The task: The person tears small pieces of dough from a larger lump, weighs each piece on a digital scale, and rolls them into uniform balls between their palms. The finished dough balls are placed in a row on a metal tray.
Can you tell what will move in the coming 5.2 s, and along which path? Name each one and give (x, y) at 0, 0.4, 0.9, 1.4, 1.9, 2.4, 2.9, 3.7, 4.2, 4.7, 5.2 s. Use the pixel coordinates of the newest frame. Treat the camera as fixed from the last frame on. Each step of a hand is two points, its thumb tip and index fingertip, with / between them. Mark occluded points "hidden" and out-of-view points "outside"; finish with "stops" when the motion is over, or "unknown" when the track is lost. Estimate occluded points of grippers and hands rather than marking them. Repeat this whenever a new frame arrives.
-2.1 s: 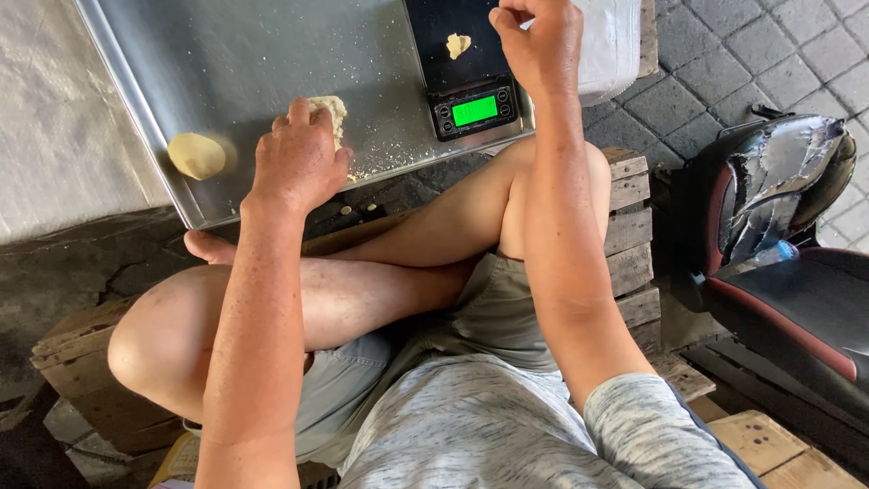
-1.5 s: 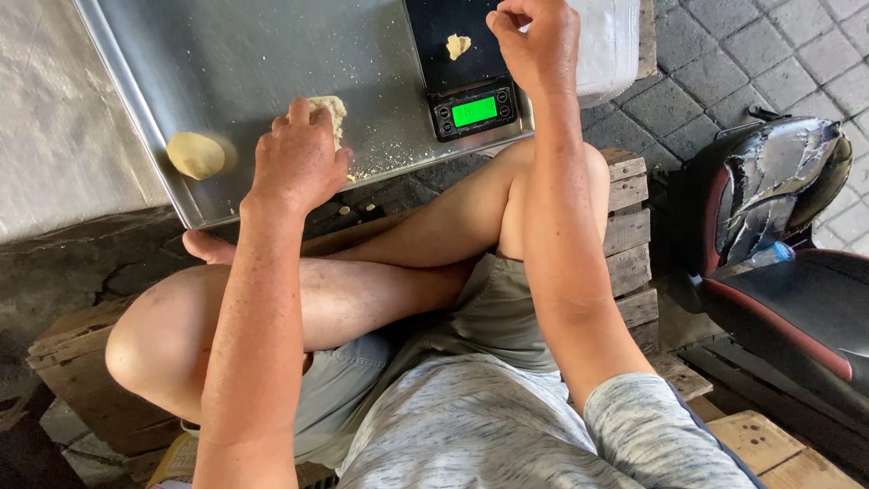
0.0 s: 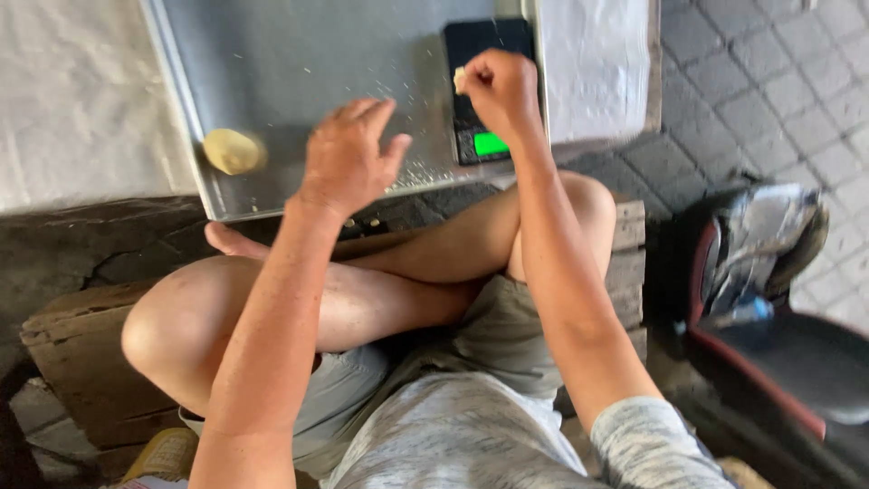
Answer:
small pale dough piece: (462, 79) (398, 101) (395, 108) (383, 94) (400, 113) (387, 115) (392, 104) (393, 100) (394, 97) (390, 101) (400, 101)
left hand: (406, 134)/(391, 100) (393, 111)/(400, 105) (382, 114)/(395, 111) (384, 107)/(383, 99) (405, 120)/(390, 90) (394, 122)/(392, 125) (392, 113)/(390, 101) (402, 121)/(404, 109) (386, 105)/(396, 94) (391, 114)/(388, 90) (401, 112)/(401, 111)
right hand: (461, 77)/(464, 87) (417, 114)/(405, 108) (390, 122)/(389, 98) (402, 105)/(387, 84) (409, 99)/(397, 119) (397, 103)/(394, 139) (406, 89)/(395, 133) (406, 97)/(406, 138) (417, 80)/(382, 133) (397, 92)/(389, 139) (413, 105)/(386, 129)

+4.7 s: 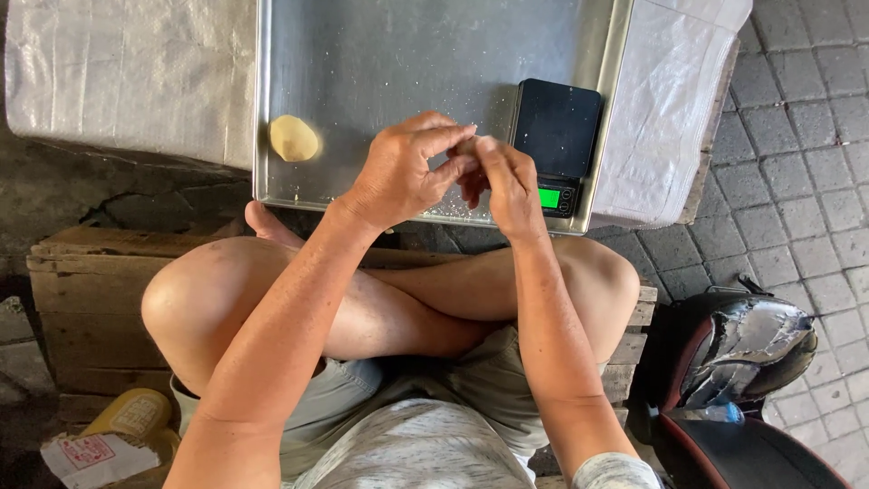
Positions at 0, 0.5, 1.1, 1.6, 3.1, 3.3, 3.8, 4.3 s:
left hand: (468, 154)/(473, 132) (479, 156)/(479, 155) (486, 165)/(486, 167) (479, 155)/(494, 144) (471, 154)/(476, 155) (469, 149)/(478, 143) (471, 152)/(470, 151) (472, 156)/(482, 127)
right hand: (481, 138)/(457, 175) (487, 150)/(451, 162) (501, 138)/(441, 179) (485, 154)/(463, 182) (485, 146)/(449, 173) (491, 140)/(449, 173) (484, 137)/(454, 175) (485, 143)/(466, 167)

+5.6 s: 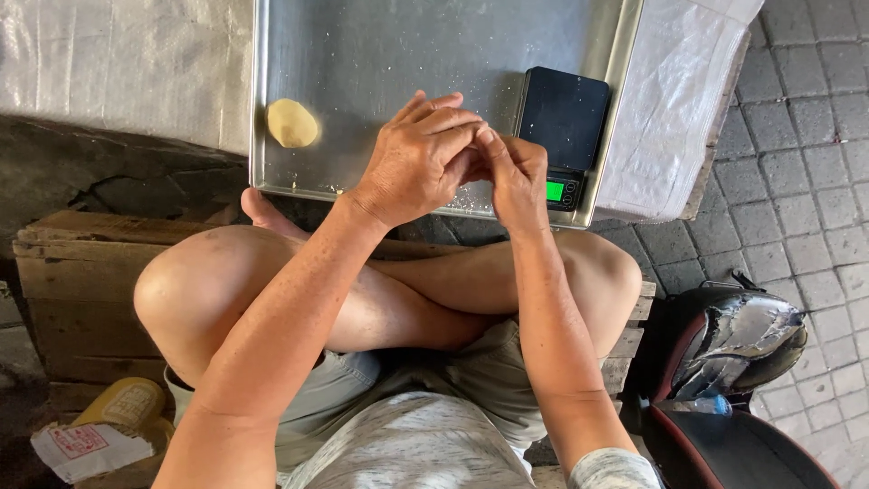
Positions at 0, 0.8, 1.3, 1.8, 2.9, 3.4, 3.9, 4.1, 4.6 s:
left hand: (477, 144)/(478, 140) (488, 157)/(478, 155) (482, 147)/(474, 155) (486, 155)/(482, 130) (475, 152)/(470, 152) (489, 158)/(494, 135) (484, 155)/(501, 127) (481, 148)/(489, 121) (470, 138)/(470, 141)
right hand: (484, 133)/(472, 163) (492, 129)/(483, 170) (499, 124)/(465, 174) (489, 131)/(479, 169) (483, 134)/(459, 167) (492, 136)/(469, 174) (493, 127)/(480, 164) (491, 124)/(483, 165) (480, 125)/(471, 164)

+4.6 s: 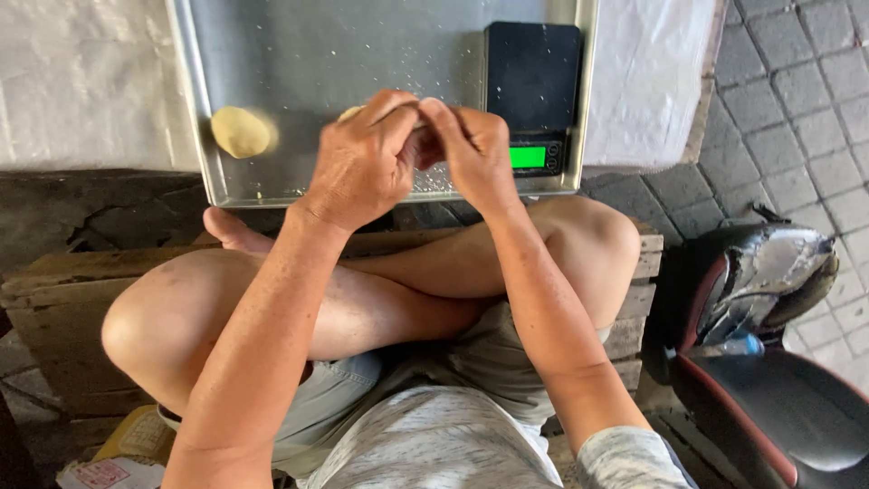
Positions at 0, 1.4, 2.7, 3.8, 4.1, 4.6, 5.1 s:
small pale dough piece: hidden (435, 135) hidden hidden (415, 115) (431, 117) hidden
left hand: (418, 120)/(421, 123) (449, 143)/(443, 136) (413, 123)/(434, 102) (421, 130)/(420, 116) (411, 116)/(406, 125) (431, 125)/(442, 108) (403, 112)/(410, 119)
right hand: (425, 104)/(426, 149) (470, 110)/(416, 149) (435, 113)/(410, 141) (441, 97)/(391, 135) (443, 94)/(404, 166) (438, 113)/(410, 150) (430, 100)/(415, 149)

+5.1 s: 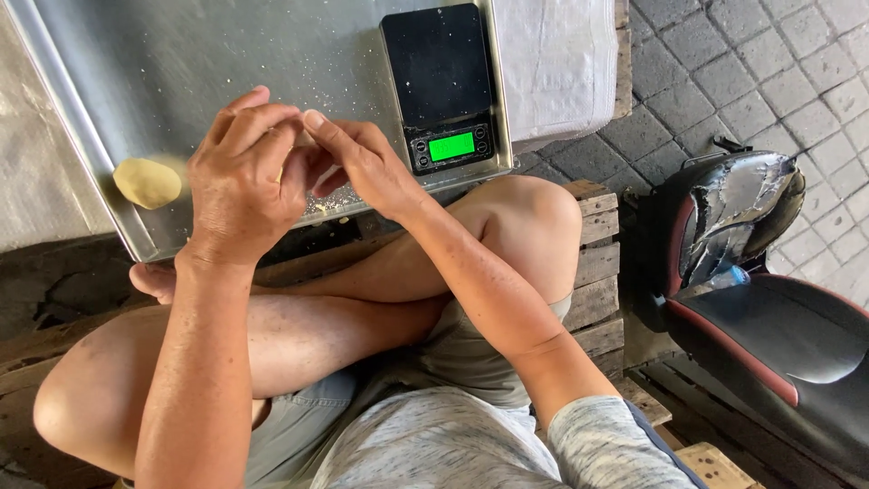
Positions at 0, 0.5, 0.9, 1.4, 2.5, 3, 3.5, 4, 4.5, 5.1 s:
left hand: (291, 131)/(301, 136) (311, 143)/(317, 105) (294, 131)/(300, 111) (316, 140)/(311, 98) (295, 137)/(308, 130) (314, 136)/(293, 97) (292, 134)/(317, 123) (298, 130)/(303, 122) (319, 136)/(305, 101) (311, 137)/(321, 131)
right hand: (309, 114)/(315, 165) (320, 121)/(310, 160) (306, 118)/(296, 164) (318, 125)/(313, 160) (310, 123)/(290, 166) (313, 117)/(298, 146) (303, 125)/(314, 167) (308, 116)/(291, 166) (316, 111)/(309, 146) (313, 123)/(309, 168)

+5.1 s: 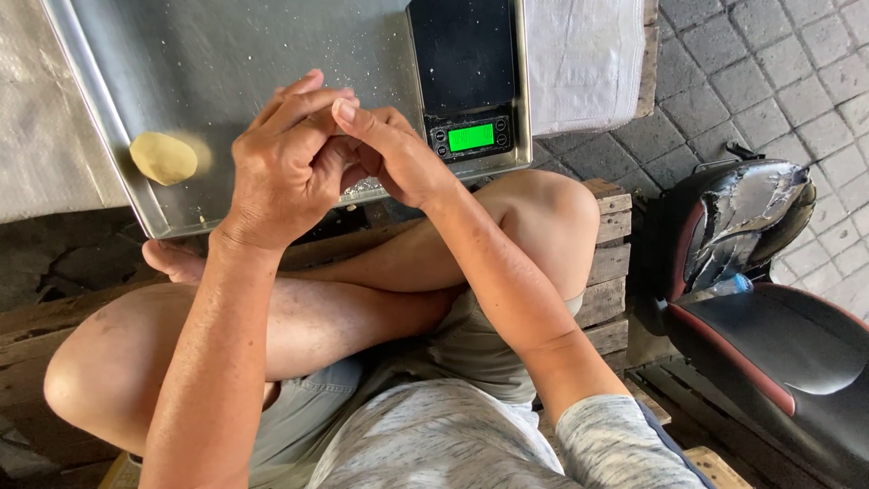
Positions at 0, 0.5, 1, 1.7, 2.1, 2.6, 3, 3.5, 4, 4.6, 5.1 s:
small pale dough piece: hidden hidden hidden hidden (360, 145) (341, 123) (342, 119) (333, 113) (341, 109) (331, 112) hidden
left hand: (338, 121)/(349, 116) (335, 126)/(339, 123) (327, 126)/(343, 84) (310, 104)/(330, 99) (368, 165)/(362, 124) (330, 111)/(341, 112) (323, 110)/(327, 108) (344, 121)/(354, 135) (322, 96)/(365, 130) (334, 106)/(354, 127) (348, 129)/(355, 145)
right hand: (343, 107)/(334, 154) (336, 102)/(333, 159) (334, 117)/(326, 150) (329, 108)/(332, 148) (355, 137)/(362, 175) (335, 131)/(340, 147) (337, 116)/(348, 126) (330, 113)/(332, 104) (338, 121)/(329, 97) (323, 130)/(326, 103) (332, 145)/(321, 115)

